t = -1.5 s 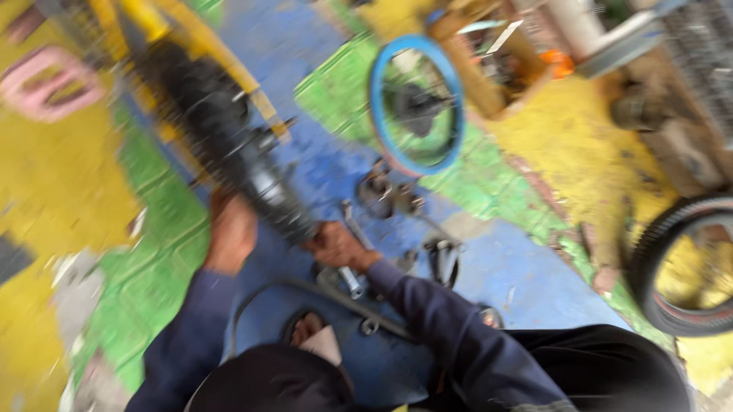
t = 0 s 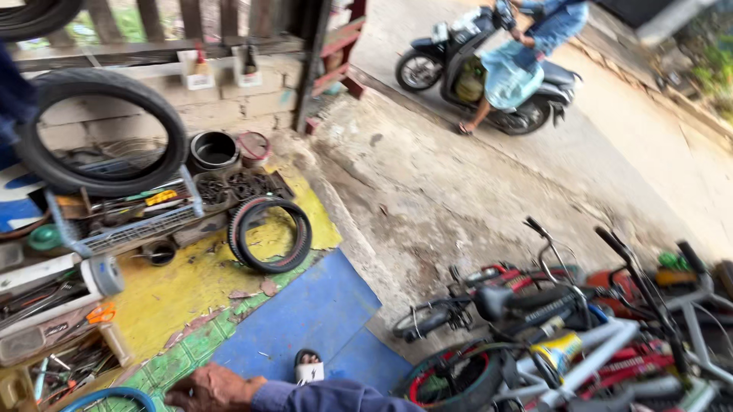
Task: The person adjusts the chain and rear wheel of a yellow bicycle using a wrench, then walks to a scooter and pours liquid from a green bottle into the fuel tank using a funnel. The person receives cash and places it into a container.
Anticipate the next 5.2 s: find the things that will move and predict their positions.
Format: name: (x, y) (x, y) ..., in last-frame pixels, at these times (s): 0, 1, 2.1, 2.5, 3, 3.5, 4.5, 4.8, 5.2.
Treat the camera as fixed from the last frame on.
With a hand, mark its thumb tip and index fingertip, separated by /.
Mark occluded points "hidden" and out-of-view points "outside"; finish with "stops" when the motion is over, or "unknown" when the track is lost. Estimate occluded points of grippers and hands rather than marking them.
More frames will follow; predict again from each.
dark blue cloth: (11, 103) (11, 103) outside outside outside outside stops
left hand: (114, 360)/(100, 362) (155, 235)/(126, 241) outside outside outside outside (378, 12)/(367, 14) (378, 2)/(371, 7) outside
right hand: (160, 403)/(164, 400) (258, 184)/(244, 202) outside outside outside outside (389, 46)/(391, 36) (390, 5)/outside outside

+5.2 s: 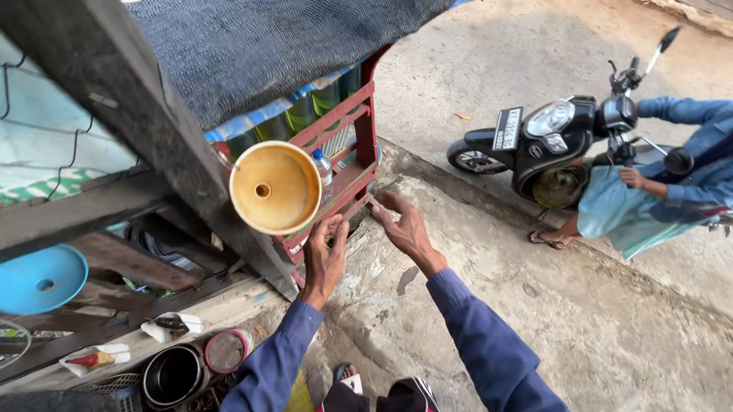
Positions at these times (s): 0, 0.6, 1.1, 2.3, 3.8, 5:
tan plastic funnel: (275, 188) (275, 188) (275, 188) (275, 188) (280, 190) (340, 171)
green glass fuel bottle: hidden hidden hidden (386, 98) (335, 237) (397, 220)
yellow bottle stopper: hidden hidden hidden (399, 97) (313, 236) (385, 213)
left hand: (345, 225)/(340, 217) (368, 174)/(355, 167) (359, 157)/(347, 154) (386, 146)/(351, 118) (238, 187)/(206, 190) (283, 151)/(277, 163)
right hand: (373, 209)/(383, 193) (351, 95)/(361, 71) (338, 100)/(335, 83) (389, 114)/(385, 72) (352, 267)/(310, 207) (407, 254)/(378, 191)

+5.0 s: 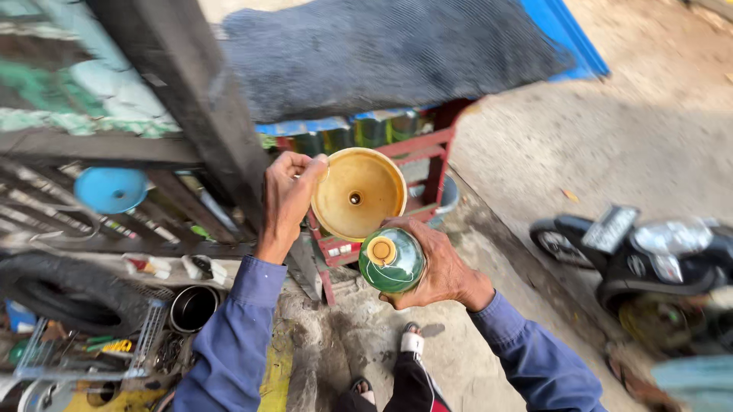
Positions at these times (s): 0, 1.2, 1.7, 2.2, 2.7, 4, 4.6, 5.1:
tan plastic funnel: (357, 195) (568, 353) outside outside outside outside outside outside
green glass fuel bottle: (391, 261) outside outside outside outside outside outside outside
yellow bottle stopper: (381, 250) outside outside outside outside outside outside outside
left hand: (321, 158)/(315, 167) (554, 383)/(564, 394) outside outside outside outside outside outside
right hand: (387, 298)/(383, 226) outside outside outside outside outside outside outside

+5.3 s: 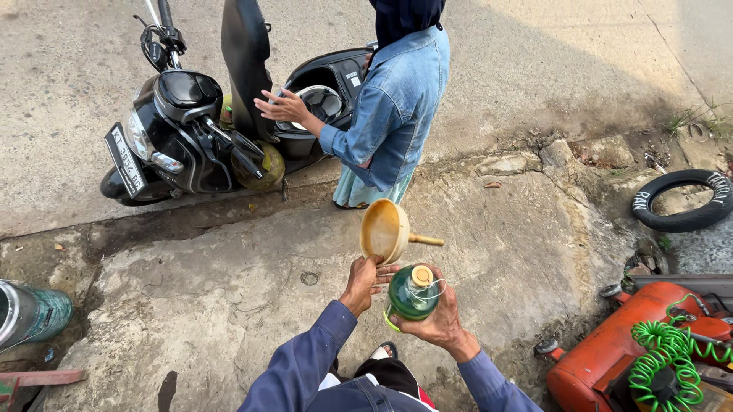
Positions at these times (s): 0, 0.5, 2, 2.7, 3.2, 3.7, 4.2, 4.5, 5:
tan plastic funnel: (386, 231) (385, 235) (362, 171) (351, 140) (351, 113) (346, 94) (349, 85) (358, 80) (368, 83)
green glass fuel bottle: (412, 294) (401, 288) (409, 190) (395, 155) (397, 131) (396, 113) (394, 105) stops
yellow bottle stopper: (421, 276) (413, 275) (409, 184) (394, 150) (396, 129) (395, 112) (395, 105) stops
left hand: (380, 255)/(392, 258) (379, 258)/(386, 260) (354, 185)/(356, 186) (344, 153)/(345, 155) (345, 122)/(345, 125) (339, 104)/(339, 105) (341, 94)/(342, 97) (348, 86)/(346, 91) (367, 91)/(356, 100)
right hand: (392, 319)/(413, 267) (381, 314)/(403, 258) (396, 206)/(409, 171) (382, 170)/(396, 140) (389, 145)/(399, 118) (386, 126)/(396, 100) (383, 115)/(395, 93) (382, 115)/(396, 94) (385, 115)/(401, 96)

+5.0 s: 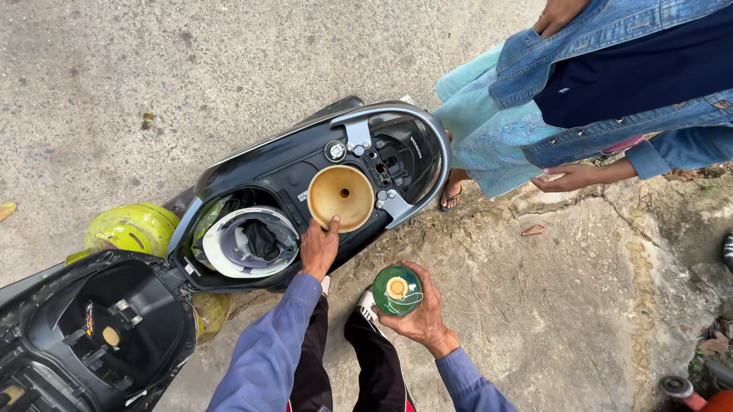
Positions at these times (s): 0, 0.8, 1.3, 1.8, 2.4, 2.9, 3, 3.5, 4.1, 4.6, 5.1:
tan plastic funnel: (341, 198) (338, 195) (338, 195) (338, 195) (338, 195) (344, 192) (347, 189) (339, 183) (354, 196) stops
green glass fuel bottle: (396, 291) (406, 289) (408, 294) (394, 294) (374, 299) (397, 262) (400, 261) (397, 261) (397, 257) (398, 246) (406, 259)
yellow bottle stopper: (396, 287) (401, 278) (406, 280) (387, 273) (364, 266) (394, 231) (398, 230) (395, 230) (399, 228) hidden hidden
left hand: (340, 210)/(324, 218) (425, 292)/(406, 264) (415, 274)/(394, 276) (401, 253)/(373, 266) (364, 229)/(366, 240) (327, 200)/(322, 203) (328, 199)/(323, 202) (316, 194)/(315, 198) (328, 204)/(323, 204) (332, 203)/(328, 204) (334, 202)/(330, 203)
right hand: (375, 310)/(401, 264) (384, 307)/(403, 258) (384, 310)/(407, 262) (376, 315)/(401, 262) (358, 325)/(371, 271) (377, 282)/(400, 239) (379, 282)/(403, 238) (376, 281)/(401, 237) (378, 274)/(403, 233) (384, 262)/(405, 225) (387, 266)/(417, 227)

